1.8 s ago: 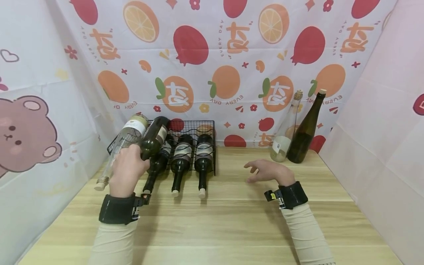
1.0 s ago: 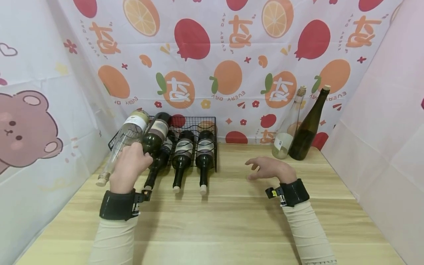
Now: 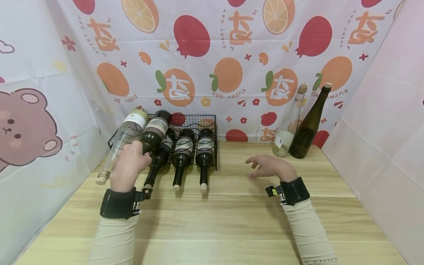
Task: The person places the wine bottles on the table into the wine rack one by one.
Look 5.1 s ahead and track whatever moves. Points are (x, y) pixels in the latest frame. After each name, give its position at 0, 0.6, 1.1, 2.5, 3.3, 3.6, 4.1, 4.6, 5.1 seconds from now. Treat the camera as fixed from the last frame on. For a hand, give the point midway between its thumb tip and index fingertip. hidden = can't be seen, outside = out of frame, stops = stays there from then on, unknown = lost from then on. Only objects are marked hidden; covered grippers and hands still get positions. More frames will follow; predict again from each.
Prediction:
clear bottle with white label: (289, 125) (289, 125) (289, 125) (289, 125) (286, 124) (282, 126) (273, 127) (253, 140) (240, 153)
left hand: (133, 159) (134, 157) (134, 156) (197, 170) (205, 192) (204, 191) (203, 188) (207, 184) (207, 178)
right hand: (236, 171) (235, 171) (236, 171) (277, 145) (273, 139) (269, 139) (260, 142) (249, 150) (244, 164)

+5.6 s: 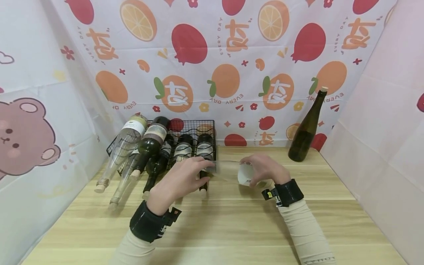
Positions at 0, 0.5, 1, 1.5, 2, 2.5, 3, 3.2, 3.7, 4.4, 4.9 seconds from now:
clear bottle with white label: (228, 172) (223, 178) (223, 179) (223, 178) (218, 171) (210, 162) (205, 156) (199, 151) (180, 145) stops
left hand: (201, 175) (199, 177) (205, 183) (206, 181) (197, 174) (188, 165) (184, 160) (178, 156) (159, 151) (155, 152) (161, 151)
right hand: (234, 176) (229, 181) (228, 181) (228, 178) (239, 168) (237, 174) (236, 175) (236, 175) stops

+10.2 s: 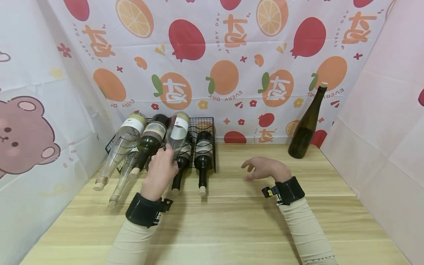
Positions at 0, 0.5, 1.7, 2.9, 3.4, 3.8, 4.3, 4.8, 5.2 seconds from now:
right hand: (233, 176) (232, 176) (232, 176) (232, 176) (232, 175) (232, 175) (233, 176) (236, 173) (258, 161)

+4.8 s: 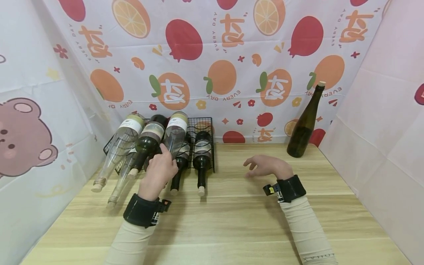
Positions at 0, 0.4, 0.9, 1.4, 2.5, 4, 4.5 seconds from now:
tall olive-green unlabeled bottle: (305, 124) (305, 124) (305, 124) (304, 124) (279, 128) (219, 170) (219, 178)
left hand: (156, 152) (158, 151) (187, 154) (201, 168) (200, 169) (198, 169) (203, 180)
right hand: (234, 172) (256, 160) (283, 153) (286, 145) (270, 149) (235, 174) (235, 177)

